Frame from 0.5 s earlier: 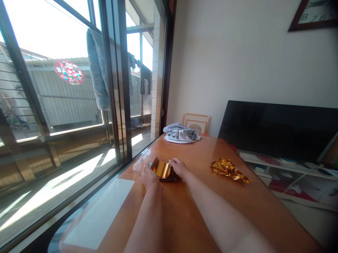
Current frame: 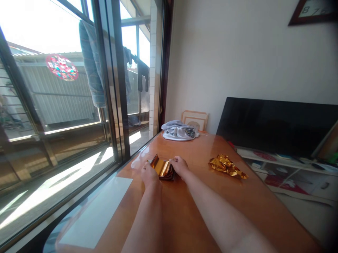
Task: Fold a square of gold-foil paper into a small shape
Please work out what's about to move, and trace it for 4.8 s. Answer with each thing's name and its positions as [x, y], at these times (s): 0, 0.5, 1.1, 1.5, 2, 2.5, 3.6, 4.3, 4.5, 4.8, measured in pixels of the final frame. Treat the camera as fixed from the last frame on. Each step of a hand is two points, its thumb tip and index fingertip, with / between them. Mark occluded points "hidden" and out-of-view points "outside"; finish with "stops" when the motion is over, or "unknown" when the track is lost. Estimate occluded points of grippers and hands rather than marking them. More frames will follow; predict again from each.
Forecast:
gold-foil paper square with white back: [162, 167] [162, 167] [161, 168] [161, 166] [183, 163] [208, 185] [229, 204] [223, 198] stops
right hand: [170, 160]/[172, 163] [172, 162]/[173, 157] [167, 173]/[167, 174] [168, 164]/[168, 168] [195, 156]/[191, 158] [221, 193]/[221, 186] [242, 190]/[238, 187] [236, 219]/[233, 219] [235, 219]/[233, 222] [234, 214]/[240, 224]

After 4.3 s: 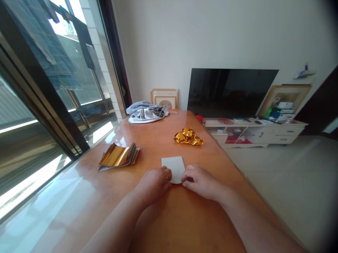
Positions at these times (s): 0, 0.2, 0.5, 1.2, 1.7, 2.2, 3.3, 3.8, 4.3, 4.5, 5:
left hand: [168, 184]/[169, 184] [168, 188]/[168, 188] [167, 183]/[164, 187] [166, 177]/[162, 183] [168, 178]/[161, 184] [166, 180]/[162, 183] [174, 182]/[177, 183] [176, 187]/[178, 188] [174, 191]/[182, 186] [172, 194]/[179, 189] [163, 197]/[168, 191]
right hand: [185, 183]/[183, 184] [185, 184]/[183, 187] [184, 180]/[188, 186] [185, 179]/[187, 181] [185, 179]/[188, 181] [185, 178]/[188, 181] [185, 179]/[189, 179] [192, 175]/[194, 175] [193, 193]/[187, 190] [194, 194]/[189, 192] [190, 193]/[188, 190]

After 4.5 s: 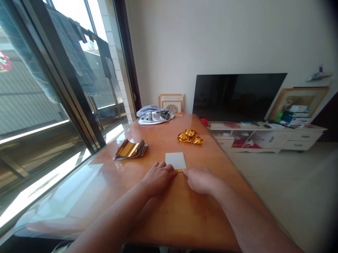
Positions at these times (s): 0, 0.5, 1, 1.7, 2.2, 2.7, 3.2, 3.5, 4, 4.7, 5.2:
gold-foil paper square with white back: [176, 162] [175, 163] [175, 163] [176, 162] [175, 160] [172, 156] [174, 155] [174, 158] stops
left hand: [173, 178]/[178, 175] [165, 179]/[169, 177] [166, 176]/[163, 181] [171, 168]/[166, 170] [167, 159]/[163, 166] [172, 158]/[171, 158] [168, 166]/[170, 166] [172, 170]/[174, 171] [169, 168]/[171, 169] [164, 166]/[166, 167] [163, 168]/[166, 167]
right hand: [190, 179]/[187, 179] [187, 179]/[186, 178] [189, 180]/[186, 177] [191, 164]/[190, 165] [185, 169]/[187, 170] [179, 166]/[179, 166] [188, 157]/[187, 160] [181, 171]/[180, 170] [182, 166]/[183, 170] [183, 166]/[186, 169] [183, 167]/[185, 169]

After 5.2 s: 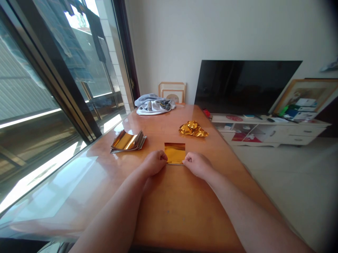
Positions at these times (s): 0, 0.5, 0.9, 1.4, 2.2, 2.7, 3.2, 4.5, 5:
left hand: [163, 162]/[166, 162] [164, 163]/[167, 163] [168, 162]/[174, 163] [175, 170]/[178, 171] [174, 171]/[178, 168] [178, 172]/[180, 170] [178, 173]/[181, 169] [174, 173]/[167, 169] [182, 170]/[184, 157]
right hand: [185, 161]/[187, 164] [185, 162]/[188, 165] [185, 162]/[188, 164] [187, 162]/[188, 164] [181, 174]/[181, 163] [182, 175]/[182, 163] [182, 171]/[181, 159] [178, 174]/[182, 162] [180, 174]/[181, 162]

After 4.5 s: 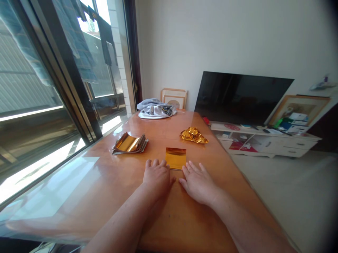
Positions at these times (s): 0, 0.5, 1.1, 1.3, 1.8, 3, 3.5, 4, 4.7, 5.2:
gold-foil paper square with white back: [176, 159] [176, 156] [176, 160] [176, 160] [176, 158] [180, 151] [174, 156] [174, 159] [177, 164] [178, 163]
left hand: [176, 177]/[168, 173] [184, 175]/[186, 162] [183, 180]/[179, 169] [182, 182]/[179, 170] [180, 178]/[180, 172] [175, 164]/[175, 165] [175, 159]/[169, 160] [171, 160]/[166, 151] [170, 171]/[173, 165] [169, 172]/[173, 173]
right hand: [180, 178]/[183, 167] [182, 178]/[182, 167] [184, 179]/[185, 168] [190, 169]/[190, 174] [188, 164]/[187, 157] [193, 152]/[195, 145] [181, 167]/[181, 165] [186, 167]/[182, 168] [189, 173]/[185, 173] [190, 172]/[186, 173]

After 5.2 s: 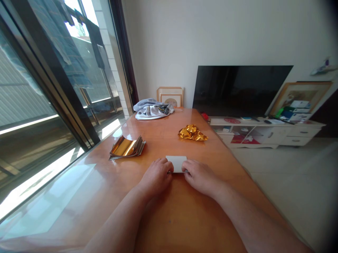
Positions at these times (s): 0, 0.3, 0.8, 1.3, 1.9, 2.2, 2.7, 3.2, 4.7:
left hand: [167, 174]/[171, 175] [168, 176]/[170, 177] [169, 171]/[169, 174] [168, 169]/[167, 171] [165, 169]/[167, 171] [165, 170]/[167, 170] [166, 171]/[167, 173] [166, 170]/[168, 173] [174, 178]/[175, 180]
right hand: [189, 173]/[186, 173] [186, 175]/[185, 176] [185, 171]/[187, 176] [185, 169]/[187, 172] [184, 170]/[187, 172] [184, 170]/[187, 172] [184, 170]/[187, 171] [184, 171]/[187, 172] [191, 166]/[189, 167]

